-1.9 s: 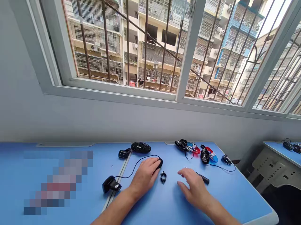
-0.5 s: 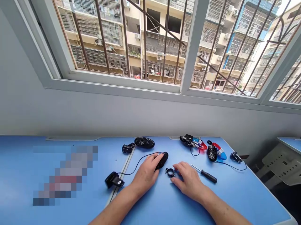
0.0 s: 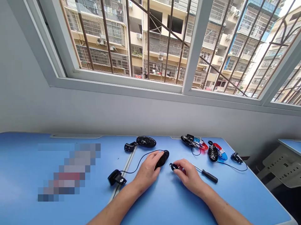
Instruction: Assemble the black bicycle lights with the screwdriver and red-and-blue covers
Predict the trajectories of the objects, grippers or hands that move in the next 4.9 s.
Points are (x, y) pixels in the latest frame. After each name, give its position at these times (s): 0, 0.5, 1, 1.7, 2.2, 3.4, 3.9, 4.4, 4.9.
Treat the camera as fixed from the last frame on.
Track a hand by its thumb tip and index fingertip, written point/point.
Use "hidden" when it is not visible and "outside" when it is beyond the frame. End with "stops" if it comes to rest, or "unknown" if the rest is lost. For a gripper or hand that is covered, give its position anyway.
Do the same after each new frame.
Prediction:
small black ring clamp: (174, 167) (175, 167) (173, 174) (173, 173) (174, 170) (173, 175) stops
left hand: (155, 166)/(166, 154) (156, 167)/(167, 156) (158, 163)/(167, 155) (158, 164)/(165, 154) (159, 165)/(165, 154) (169, 177)/(173, 182) (171, 177)/(179, 180) (170, 175)/(176, 181) (172, 176)/(175, 182)
right hand: (175, 170)/(172, 168) (176, 166)/(176, 169) (177, 179)/(172, 173) (176, 178)/(172, 173) (175, 172)/(172, 171) (174, 173)/(174, 178) (176, 165)/(174, 177) stops

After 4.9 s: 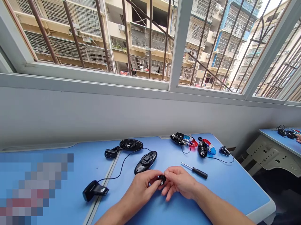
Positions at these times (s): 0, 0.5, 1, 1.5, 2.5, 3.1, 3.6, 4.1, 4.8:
small black ring clamp: (162, 179) (160, 178) (158, 175) (160, 178) (158, 142) (157, 141) stops
left hand: (160, 181)/(164, 186) (162, 177)/(165, 181) (162, 178)/(162, 179) (156, 177)/(163, 178) (162, 189)/(160, 196) (164, 194)/(161, 199) (163, 194)/(160, 199) (163, 194)/(160, 200) (162, 189)/(161, 196)
right hand: (163, 171)/(162, 181) (163, 170)/(163, 178) (162, 176)/(163, 177) (163, 170)/(163, 183) (160, 143)/(160, 142) (158, 141)/(160, 138) (154, 139)/(155, 136) unknown

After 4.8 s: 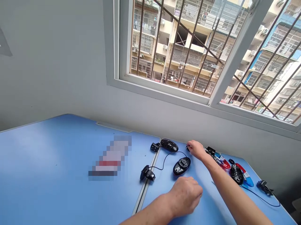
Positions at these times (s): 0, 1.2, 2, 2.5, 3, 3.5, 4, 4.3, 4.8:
black oval bicycle light with wired switch: (182, 166) (186, 166) (191, 176) (192, 174) (194, 180) (192, 184) (195, 187) (195, 188) (197, 193)
black-handled screwdriver: hidden (226, 189) (233, 196) (238, 198) (243, 163) (235, 172) (234, 176) stops
left hand: (196, 195)/(195, 201) (186, 170)/(186, 160) (184, 184)/(195, 165) (195, 181)/(193, 169) (191, 188)/(196, 175) (189, 191)/(195, 178) (192, 194)/(196, 187) (191, 194)/(195, 188) (194, 201)/(197, 191)
right hand: (186, 147)/(186, 146) (222, 191)/(217, 186) (236, 203)/(232, 201) (236, 200)/(233, 198) (240, 158)/(234, 158) (229, 170)/(224, 168) (224, 174)/(220, 170) (222, 177)/(220, 169) (221, 178)/(221, 166)

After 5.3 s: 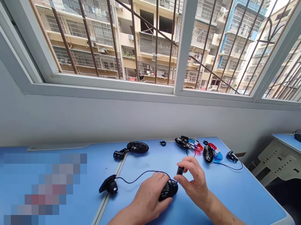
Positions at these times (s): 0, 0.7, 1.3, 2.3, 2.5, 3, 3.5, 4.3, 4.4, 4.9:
right hand: (178, 174)/(177, 165) (181, 172)/(176, 162) (180, 172)/(176, 163) (180, 174)/(177, 165) (178, 172)/(178, 164) (179, 177)/(174, 167) (180, 175)/(176, 166) (178, 178)/(174, 170) (177, 177)/(176, 168) (178, 179)/(174, 171)

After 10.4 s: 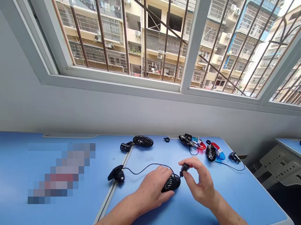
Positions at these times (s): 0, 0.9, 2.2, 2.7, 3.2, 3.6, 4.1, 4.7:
black oval bicycle light with wired switch: (172, 182) (171, 183) (169, 179) (164, 171) (163, 171) (161, 167) stops
black-handled screwdriver: (183, 171) (185, 170) (184, 169) (182, 166) (182, 163) (182, 162) (189, 165) (191, 168)
left hand: (167, 191)/(168, 186) (168, 191)/(169, 186) (166, 186)/(169, 179) (162, 177)/(165, 168) (158, 178)/(164, 169) (156, 175)/(163, 162) (157, 176)/(165, 159) (159, 175)/(165, 162)
right hand: (187, 172)/(184, 164) (188, 169)/(186, 163) (186, 170)/(184, 163) (185, 167)/(181, 161) (186, 164)/(183, 160) (186, 163)/(184, 164) (195, 165)/(193, 167) (193, 165)/(193, 163)

